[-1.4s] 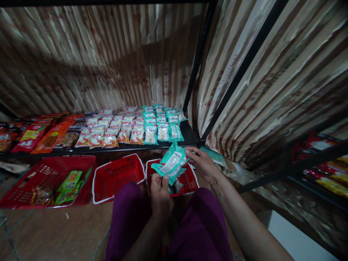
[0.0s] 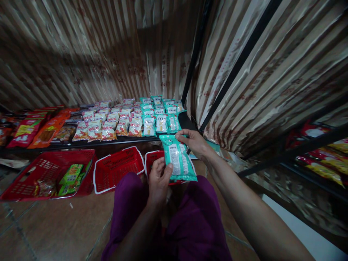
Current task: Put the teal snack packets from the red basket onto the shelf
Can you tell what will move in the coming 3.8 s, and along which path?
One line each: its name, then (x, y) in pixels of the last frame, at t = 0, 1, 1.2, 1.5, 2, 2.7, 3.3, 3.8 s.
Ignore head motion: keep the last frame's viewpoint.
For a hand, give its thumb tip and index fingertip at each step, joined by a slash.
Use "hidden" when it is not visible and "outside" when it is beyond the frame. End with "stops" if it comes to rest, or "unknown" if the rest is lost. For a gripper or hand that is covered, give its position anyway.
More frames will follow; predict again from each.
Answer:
teal snack packet: (177, 158) (170, 154) (172, 153) (173, 153) (171, 152) (166, 156) (159, 153) (168, 155)
left hand: (172, 163)/(167, 159) (166, 162)/(162, 155) (168, 163)/(163, 153) (170, 165)/(164, 154) (169, 166)/(163, 154) (167, 162)/(161, 155) (169, 172)/(163, 156) (158, 160)/(155, 153)
right hand: (174, 136)/(177, 138) (175, 150)/(172, 142) (176, 147)/(174, 141) (177, 146)/(175, 141) (178, 147)/(176, 141) (179, 153)/(170, 148) (165, 159)/(160, 149) (172, 160)/(170, 153)

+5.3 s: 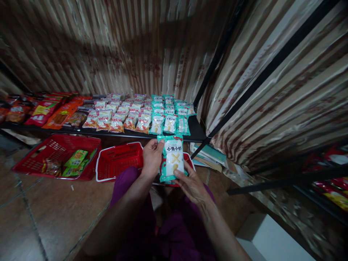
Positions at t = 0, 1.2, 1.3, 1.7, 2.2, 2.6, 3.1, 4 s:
teal snack packet: (172, 157) (172, 153) (171, 152) (171, 153) (174, 152) (181, 150) (177, 151) (188, 150)
left hand: (165, 140)/(164, 144) (171, 148)/(166, 147) (170, 148)/(166, 147) (170, 148)/(165, 147) (171, 151)/(166, 146) (178, 159)/(171, 152) (174, 157)/(167, 156) (186, 158)/(179, 157)
right hand: (175, 170)/(175, 158) (179, 166)/(179, 155) (179, 166)/(180, 155) (179, 165)/(178, 153) (180, 164)/(181, 153) (185, 164)/(186, 155) (184, 164)/(186, 158) (196, 163)/(197, 158)

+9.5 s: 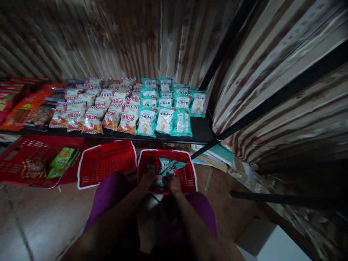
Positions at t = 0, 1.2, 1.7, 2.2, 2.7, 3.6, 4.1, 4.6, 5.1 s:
teal snack packet: (171, 167) (171, 163) (160, 164) (167, 187) (175, 206) (171, 231) (156, 211) (158, 216) (158, 228)
right hand: (167, 177)/(166, 175) (182, 165)/(181, 166) (178, 178)/(177, 171) (191, 185)/(189, 183) (193, 171)/(193, 174) (163, 185)/(174, 185) (165, 188)/(169, 179) (158, 183)/(169, 180) (151, 179)/(157, 174)

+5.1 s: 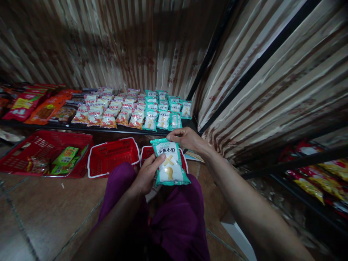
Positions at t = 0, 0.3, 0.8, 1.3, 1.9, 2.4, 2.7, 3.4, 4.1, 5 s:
teal snack packet: (170, 162) (161, 152) (159, 151) (164, 155) (168, 163) (168, 165) (168, 162) (167, 156) (166, 158) (167, 162)
left hand: (166, 154)/(168, 154) (156, 147)/(158, 145) (155, 144)/(158, 144) (159, 146)/(162, 147) (156, 143)/(156, 141) (159, 142)/(154, 145) (160, 141)/(156, 142) (160, 143)/(161, 146) (169, 160)/(164, 148) (167, 164)/(165, 152)
right hand: (166, 136)/(167, 140) (179, 140)/(175, 142) (173, 157)/(175, 158) (176, 158)/(178, 159) (185, 166)/(188, 166) (185, 165)/(187, 165) (185, 164)/(187, 164) (171, 173)/(165, 173) (170, 160)/(166, 154) (175, 141)/(173, 141)

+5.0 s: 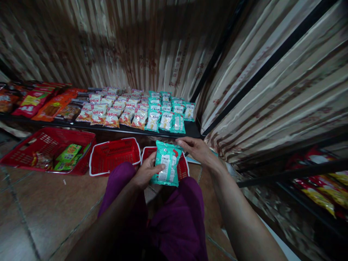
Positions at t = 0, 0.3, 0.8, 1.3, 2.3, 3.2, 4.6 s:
teal snack packet: (167, 164) (168, 165) (168, 164) (163, 158) (165, 160) (162, 155) (161, 158)
left hand: (168, 166)/(167, 153) (168, 166)/(168, 154) (165, 156)/(167, 154) (161, 151)/(161, 149) (159, 152)/(161, 150) (160, 154)/(157, 149) (159, 154)/(157, 150)
right hand: (177, 142)/(175, 143) (175, 146)/(176, 149) (173, 142)/(173, 144) (174, 158)/(170, 158) (174, 162)/(172, 157) (171, 165)/(173, 157) (171, 171)/(166, 156)

